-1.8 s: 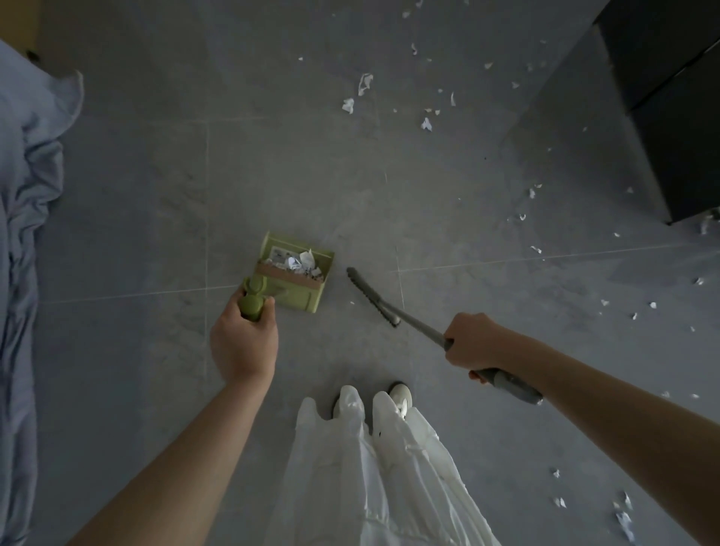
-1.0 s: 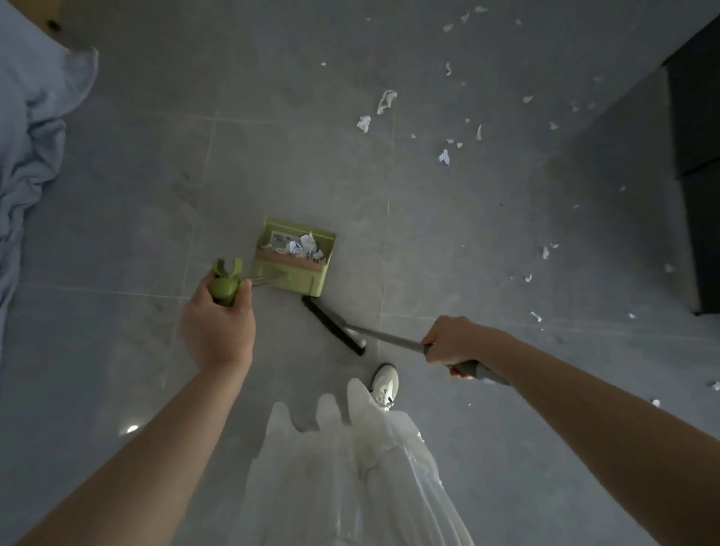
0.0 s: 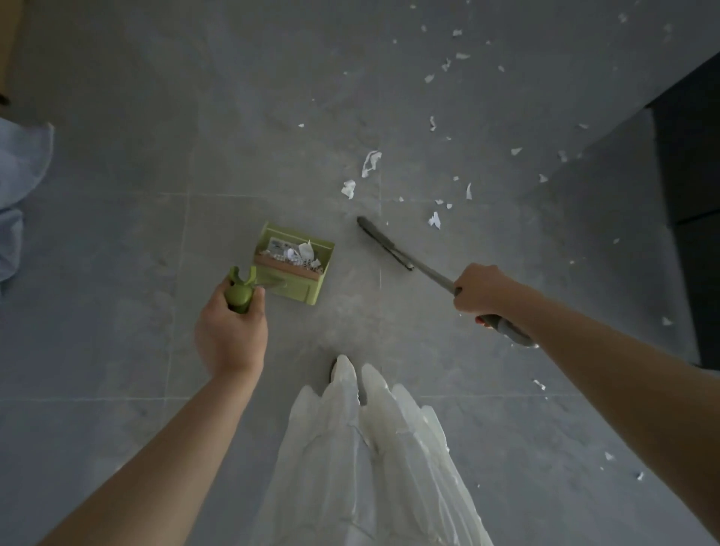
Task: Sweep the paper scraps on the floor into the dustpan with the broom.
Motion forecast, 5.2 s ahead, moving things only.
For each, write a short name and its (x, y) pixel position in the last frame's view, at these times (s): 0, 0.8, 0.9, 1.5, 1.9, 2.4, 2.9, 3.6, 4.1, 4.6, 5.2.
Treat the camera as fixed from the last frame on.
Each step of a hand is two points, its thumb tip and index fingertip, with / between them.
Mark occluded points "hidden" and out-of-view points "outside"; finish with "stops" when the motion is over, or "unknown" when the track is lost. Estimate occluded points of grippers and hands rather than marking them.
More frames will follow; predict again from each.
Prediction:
green long-handled dustpan: (288, 268) (329, 241) (325, 242) (305, 214) (316, 169) (303, 97) (234, 44) (173, 6) outside outside outside
grey broom: (425, 270) (494, 314) (477, 307) (447, 217) (469, 184) (410, 85) (351, 42) (282, 13) outside outside outside
white paper scraps: (294, 253) (337, 228) (334, 228) (311, 200) (321, 155) (308, 84) (239, 31) outside outside outside outside
left hand: (255, 286)/(237, 280) (286, 252)/(269, 243) (284, 253)/(268, 246) (271, 225)/(256, 220) (277, 180)/(263, 180) (264, 109)/(247, 107) (198, 50)/(185, 50) (132, 14)/(120, 12) outside outside outside
right hand: (465, 297)/(468, 300) (509, 330)/(511, 335) (488, 323)/(491, 321) (476, 238)/(474, 237) (477, 192)/(475, 197) (432, 91)/(430, 81) (375, 53)/(373, 43) (304, 23)/(301, 9) (347, 6)/outside outside outside

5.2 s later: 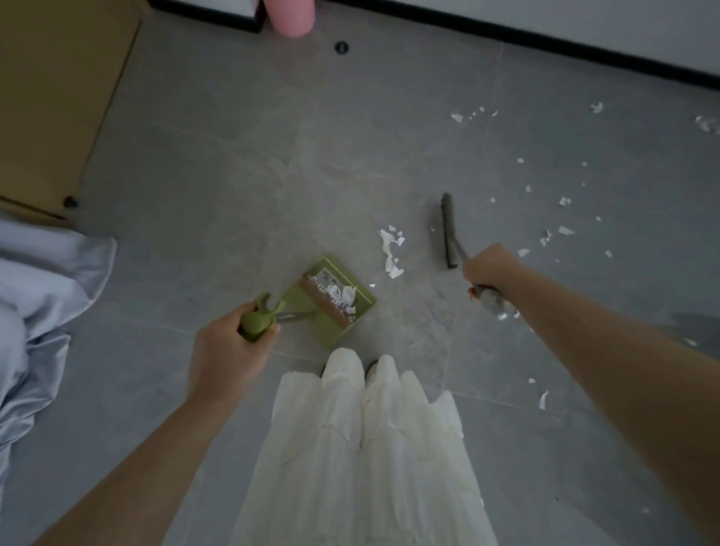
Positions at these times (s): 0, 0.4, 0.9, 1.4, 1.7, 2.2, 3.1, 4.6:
green long-handled dustpan: (323, 304) (309, 297) (307, 298) (310, 308) (307, 310) (304, 312) (309, 305) (438, 30)
grey broom: (460, 251) (427, 262) (427, 254) (437, 296) (429, 307) (373, 328) (385, 315) (517, 34)
white paper scraps: (335, 293) (322, 288) (319, 290) (324, 299) (324, 301) (315, 301) (320, 292) (444, 13)
left hand: (274, 322)/(266, 305) (270, 310)/(265, 293) (272, 303)/(268, 286) (276, 301)/(271, 291) (279, 307)/(275, 293) (278, 309)/(273, 293) (277, 305)/(273, 286) (391, 22)/(376, 38)
right hand: (467, 269)/(473, 278) (458, 286)/(461, 295) (454, 286)/(459, 284) (469, 336)/(471, 340) (457, 336)/(457, 347) (413, 362)/(413, 365) (420, 355)/(421, 357) (579, 56)/(574, 66)

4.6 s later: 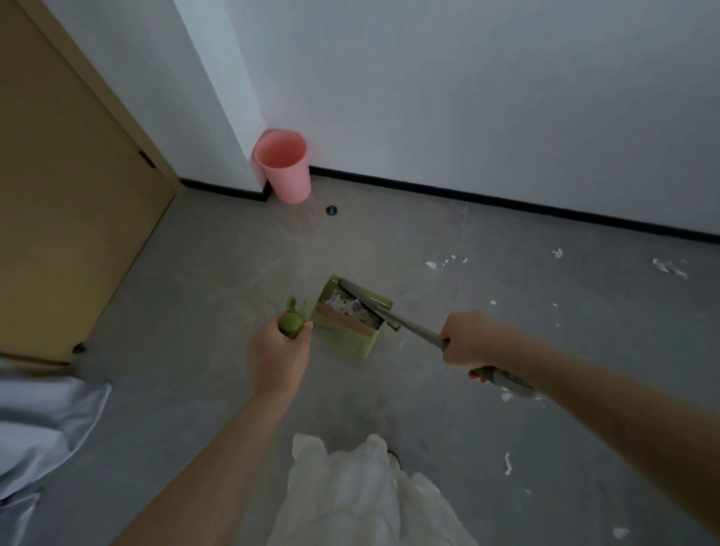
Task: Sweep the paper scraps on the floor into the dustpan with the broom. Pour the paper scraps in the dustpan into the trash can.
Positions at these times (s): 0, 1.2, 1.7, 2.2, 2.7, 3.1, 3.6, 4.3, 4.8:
green long-handled dustpan: (345, 319) (332, 39) outside outside outside outside outside outside (326, 4)
grey broom: (405, 323) (375, 29) outside outside outside outside outside outside outside
white paper scraps: (350, 306) (334, 28) outside outside outside outside outside outside (293, 162)
left hand: (307, 320)/(297, 327) (297, 32)/(293, 39) outside outside outside outside outside (381, 28)/(381, 17) (389, 64)/(384, 51)
right hand: (450, 348)/(452, 348) (413, 35)/(415, 39) outside outside/(392, 4) outside outside outside outside outside

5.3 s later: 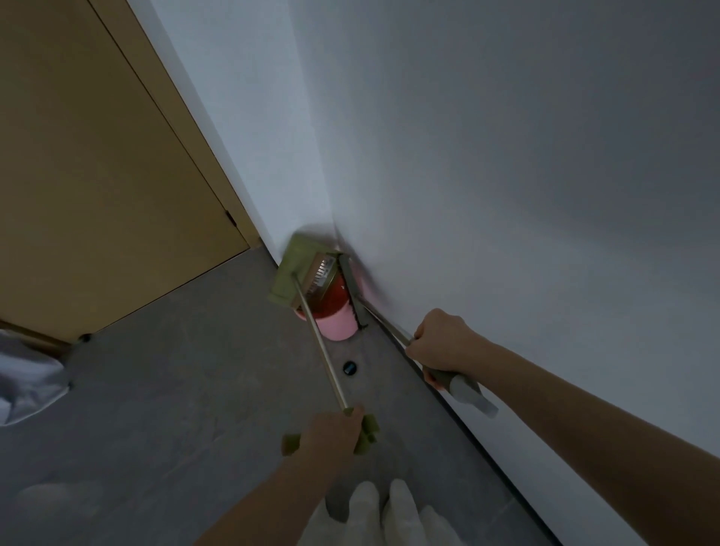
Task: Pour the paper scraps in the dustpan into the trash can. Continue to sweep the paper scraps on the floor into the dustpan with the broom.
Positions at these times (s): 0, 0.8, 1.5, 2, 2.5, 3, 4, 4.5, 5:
green long-handled dustpan: (306, 278) (304, 287) (282, 300) (202, 342) (39, 411) outside (221, 400) (231, 389) (237, 457)
grey broom: (385, 323) (383, 338) (378, 369) (322, 397) (209, 474) outside (307, 371) (323, 386) (337, 484)
left hand: (351, 432)/(356, 401) (375, 425)/(356, 418) (364, 410)/(339, 404) (270, 389)/(263, 388) (79, 457)/(114, 450) (126, 536)/(132, 536) (225, 362)/(199, 390) (235, 365)/(216, 385) (252, 425)/(229, 442)
right hand: (413, 347)/(419, 356) (425, 363)/(429, 371) (418, 392)/(427, 398) (362, 429)/(371, 434) (240, 516)/(240, 530) outside (331, 388)/(325, 392) (342, 413)/(336, 417) unknown

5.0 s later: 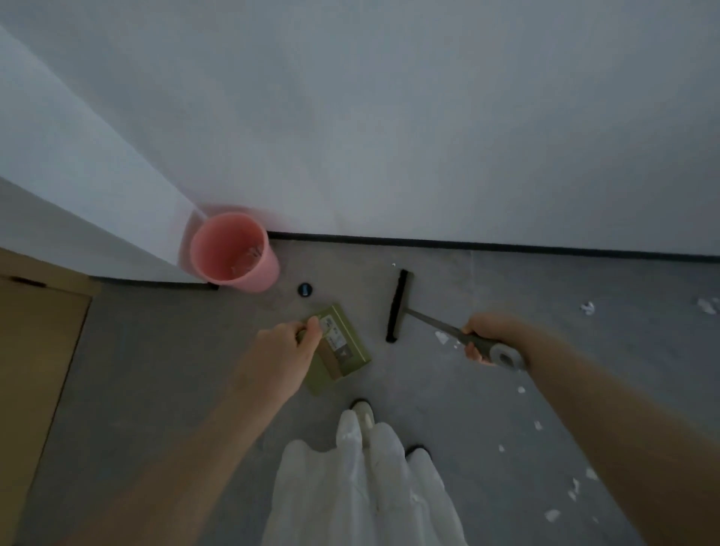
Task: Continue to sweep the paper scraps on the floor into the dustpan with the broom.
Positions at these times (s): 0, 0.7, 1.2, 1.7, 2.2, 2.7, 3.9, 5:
green long-handled dustpan: (331, 349) (439, 403) (507, 429) (536, 471) (570, 515) outside outside outside
grey broom: (408, 298) (535, 362) (553, 421) (603, 541) outside outside outside outside
left hand: (315, 316)/(310, 351) (421, 366)/(397, 399) (503, 407)/(461, 413) (544, 459)/(505, 445) (570, 504)/(552, 482) (629, 538)/(606, 510) (630, 545)/(604, 520) outside/(604, 543)

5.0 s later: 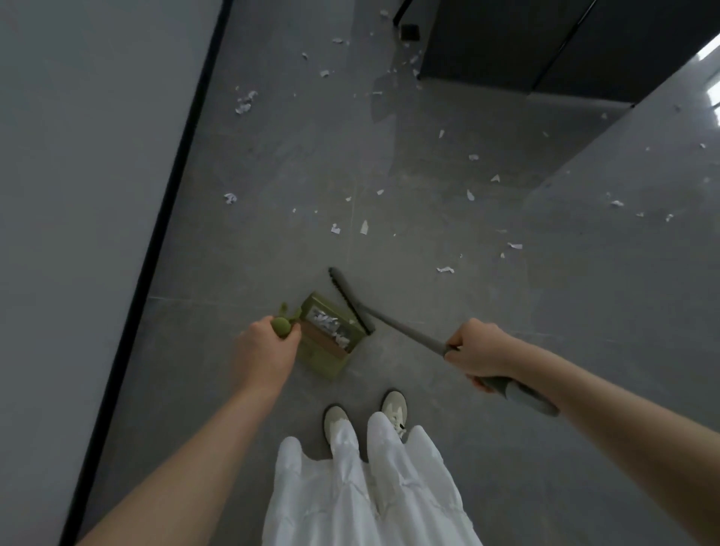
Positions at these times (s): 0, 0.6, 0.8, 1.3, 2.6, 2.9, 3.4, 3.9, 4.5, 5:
green long-handled dustpan: (324, 335) (391, 268) (435, 235) (502, 187) (510, 144) (569, 138) (655, 161) (688, 150) (684, 138) (680, 138)
grey broom: (399, 326) (477, 290) (510, 266) (600, 258) (554, 240) (622, 217) outside outside outside outside
left hand: (298, 321)/(285, 335) (361, 257)/(351, 276) (397, 224)/(390, 242) (468, 167)/(450, 185) (485, 126)/(473, 141) (544, 125)/(531, 139) (627, 144)/(614, 155) (665, 131)/(651, 132) (668, 123)/(655, 122) (663, 123)/(649, 123)
right hand: (459, 352)/(459, 367) (519, 312)/(523, 325) (551, 289)/(554, 298) (627, 273)/(630, 284) (610, 261)/(610, 271) (672, 236)/(672, 248) outside outside outside outside

